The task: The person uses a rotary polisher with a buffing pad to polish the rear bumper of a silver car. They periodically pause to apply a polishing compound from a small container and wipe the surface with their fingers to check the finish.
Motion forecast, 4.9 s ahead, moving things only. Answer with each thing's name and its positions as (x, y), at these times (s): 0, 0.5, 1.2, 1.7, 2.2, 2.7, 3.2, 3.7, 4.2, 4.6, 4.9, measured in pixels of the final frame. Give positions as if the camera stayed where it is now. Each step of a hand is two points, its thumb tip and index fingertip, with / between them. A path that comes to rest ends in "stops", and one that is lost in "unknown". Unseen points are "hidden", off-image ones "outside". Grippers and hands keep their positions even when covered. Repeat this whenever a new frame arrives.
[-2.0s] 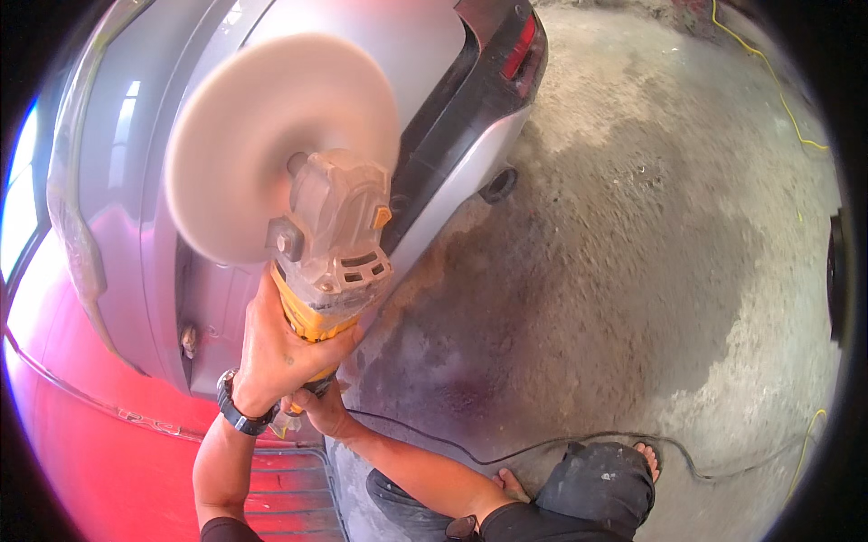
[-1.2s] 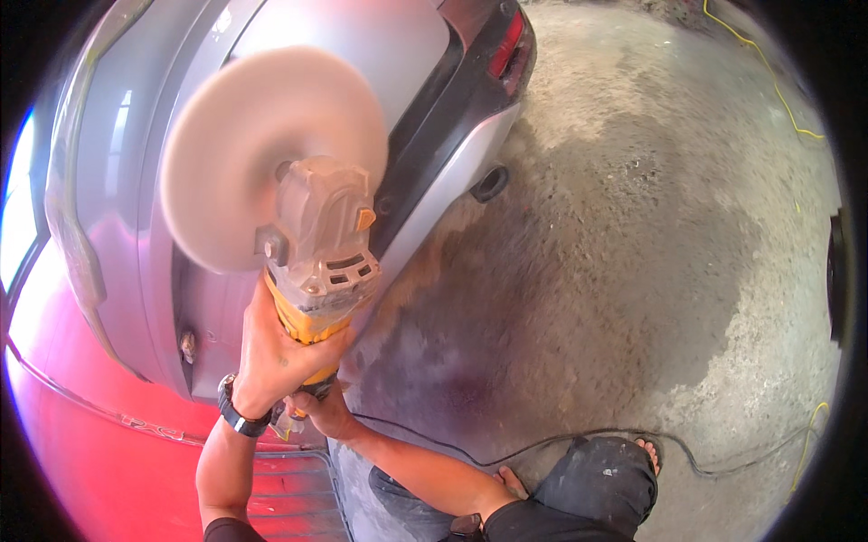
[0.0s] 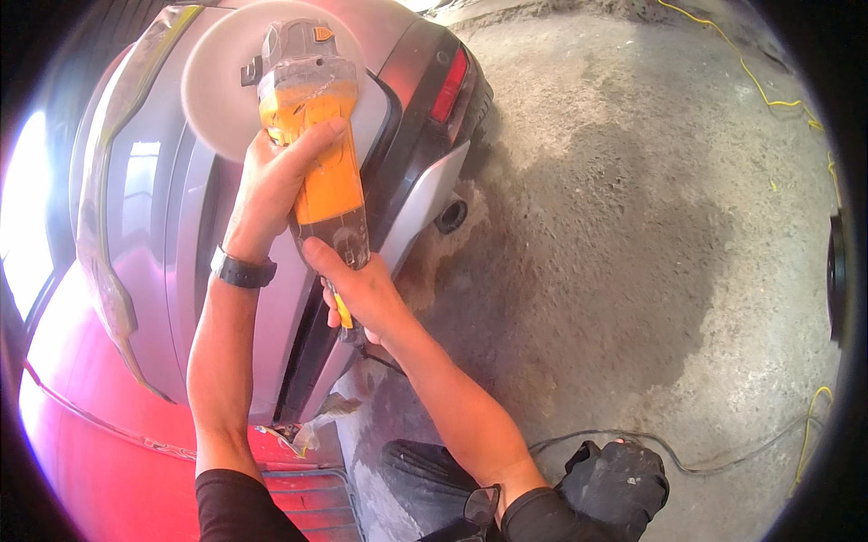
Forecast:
yellow rotary polisher with wool buffing pad: (306, 119) (327, 117) (316, 162) (299, 246) (292, 323) (300, 341) (314, 352) (281, 335) (288, 301) (287, 327) (295, 354)
left hand: (337, 125)/(335, 120) (356, 127)/(351, 121) (349, 180)/(341, 161) (328, 305)/(313, 259) (311, 379)/(292, 334) (307, 406)/(285, 361) (314, 417)/(297, 376) (306, 406)/(280, 367) (315, 378)/(291, 330) (312, 399)/(285, 355) (313, 421)/(286, 380)
right hand: (308, 248)/(322, 272) (322, 248)/(335, 274) (319, 288)/(329, 306) (316, 374)/(325, 377) (319, 423)/(330, 419) (313, 432)/(320, 422) (315, 434)/(322, 421) (283, 432)/(287, 399) (286, 410)/(286, 387) (284, 428)/(284, 398) (286, 445)/(288, 412)

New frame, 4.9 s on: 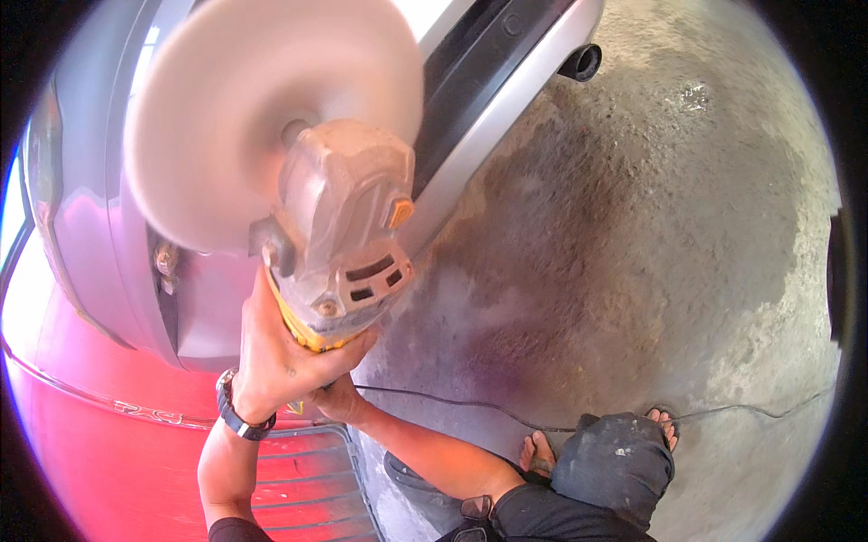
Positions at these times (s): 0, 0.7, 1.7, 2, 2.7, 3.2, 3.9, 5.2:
yellow rotary polisher with wool buffing pad: (325, 217) (282, 321) (302, 230) (311, 168) (388, 43) (346, 162) (298, 282) (292, 235)
left hand: (364, 337)/(311, 255) (324, 414)/(305, 369) (351, 352)/(330, 297) (372, 304)/(339, 224) (463, 121)/(408, 45) (382, 291)/(349, 194) (332, 389)/(316, 342) (343, 346)/(300, 274)
right hand: (294, 393)/(295, 334) (289, 443)/(285, 406) (289, 401)/(289, 350) (294, 371)/(296, 337) (314, 279)/(327, 255) (313, 362)/(323, 301) (300, 420)/(300, 374) (296, 396)/(295, 356)

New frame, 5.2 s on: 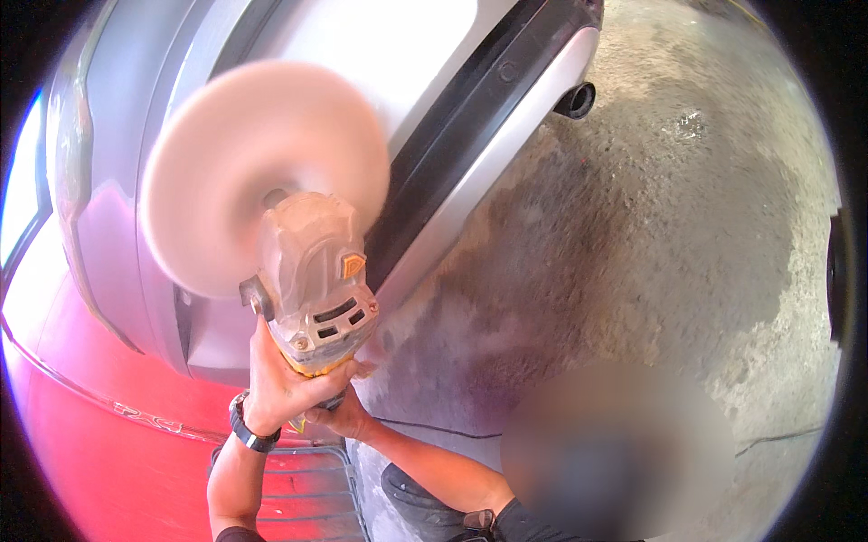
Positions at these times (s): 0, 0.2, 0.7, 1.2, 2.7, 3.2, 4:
yellow rotary polisher with wool buffing pad: (305, 260) (333, 221) (395, 101) (384, 131) (297, 440) (413, 360) (564, 359)
left hand: (350, 364)/(313, 297) (373, 336)/(332, 260) (454, 198)/(414, 112) (435, 238)/(407, 152) (335, 474)/(321, 415) (446, 457)/(450, 363) (568, 446)/(580, 380)
right hand: (300, 410)/(301, 373) (311, 392)/(311, 356) (334, 305)/(333, 295) (333, 331)/(332, 316) (397, 463)/(389, 424) (501, 451)/(511, 396) (672, 483)/(732, 445)

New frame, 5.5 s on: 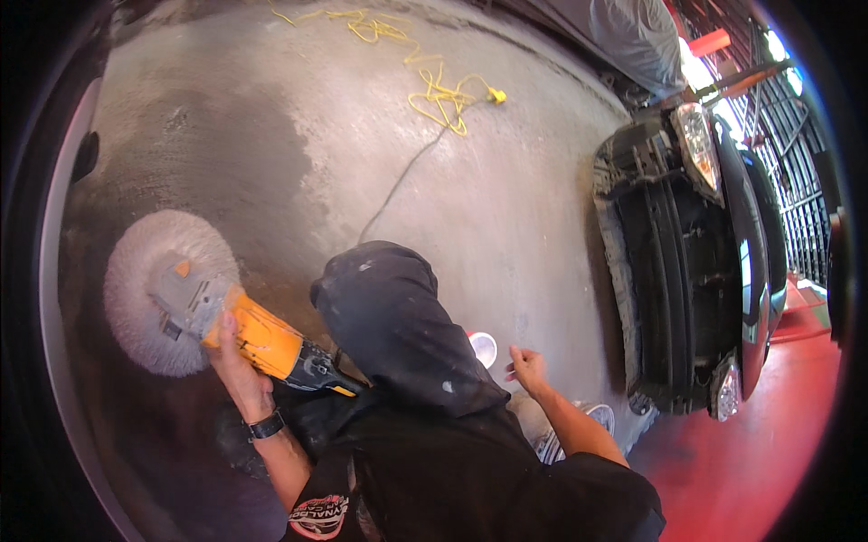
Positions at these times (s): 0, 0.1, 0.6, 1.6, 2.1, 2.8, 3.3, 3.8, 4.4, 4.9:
yellow rotary polisher with wool buffing pad: (210, 312) (204, 323) (216, 315) (203, 298) (199, 297) (211, 325) (195, 317) stops
left hand: (217, 315)/(220, 303) (210, 326)/(226, 310) (250, 318)/(234, 308) (252, 287)/(225, 282) (240, 283)/(205, 289) (242, 291)/(222, 294) (237, 299)/(217, 293) (240, 301)/(218, 299) (241, 300)/(222, 299) (242, 301)/(226, 301)
right hand: (507, 352)/(506, 361) (517, 371)/(529, 365) (424, 328)/(429, 310) (487, 189)/(498, 165) unknown

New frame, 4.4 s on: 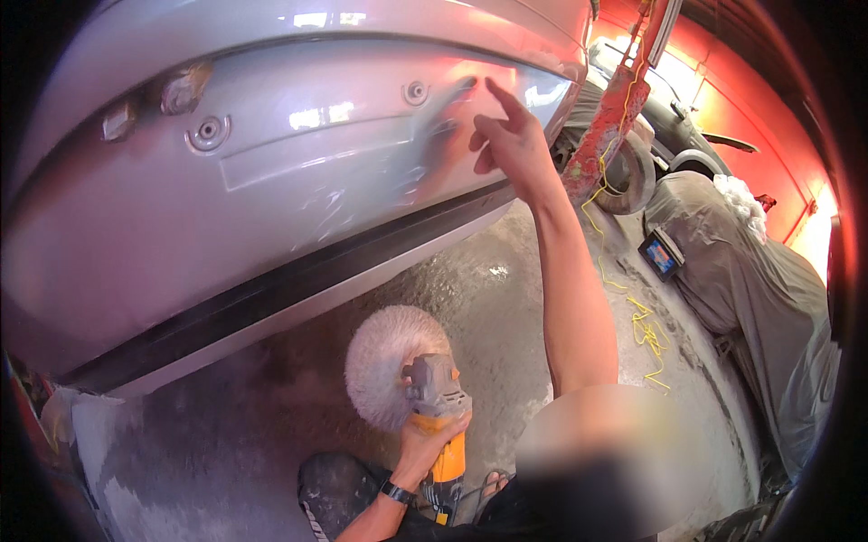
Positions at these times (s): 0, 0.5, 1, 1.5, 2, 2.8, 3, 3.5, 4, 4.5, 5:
right hand: (478, 123)/(494, 86) (505, 115)/(507, 91) (543, 127)/(561, 90) (510, 123)/(521, 88) (579, 409)/(591, 390) outside outside outside (550, 538)/(564, 530) (561, 209)/(569, 173) (513, 184)/(519, 160)

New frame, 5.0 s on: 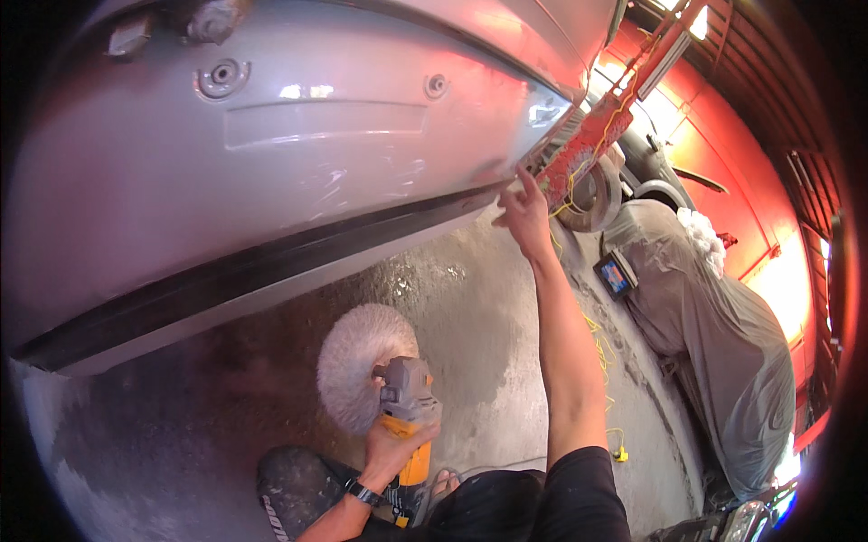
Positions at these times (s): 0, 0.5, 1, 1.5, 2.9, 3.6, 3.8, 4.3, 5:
yellow rotary polisher with wool buffing pad: (397, 397) (398, 399) (408, 396) (389, 405) (407, 382) (414, 380) (409, 381) (414, 385) (439, 381)
left hand: (435, 430)/(414, 413) (431, 428)/(418, 411) (440, 431)/(426, 416) (428, 430)/(416, 417) (439, 407)/(415, 400) (442, 410)/(427, 402) (437, 412)/(424, 403) (441, 414)/(426, 405) (466, 410)/(439, 397)
right hand: (498, 195)/(505, 173) (483, 162)/(492, 138) (440, 207)/(462, 183) (367, 245)/(397, 202) (491, 155)/(510, 132) (526, 121)/(543, 102) (518, 130)/(540, 106) (494, 171)/(516, 144) (479, 246)/(488, 224)

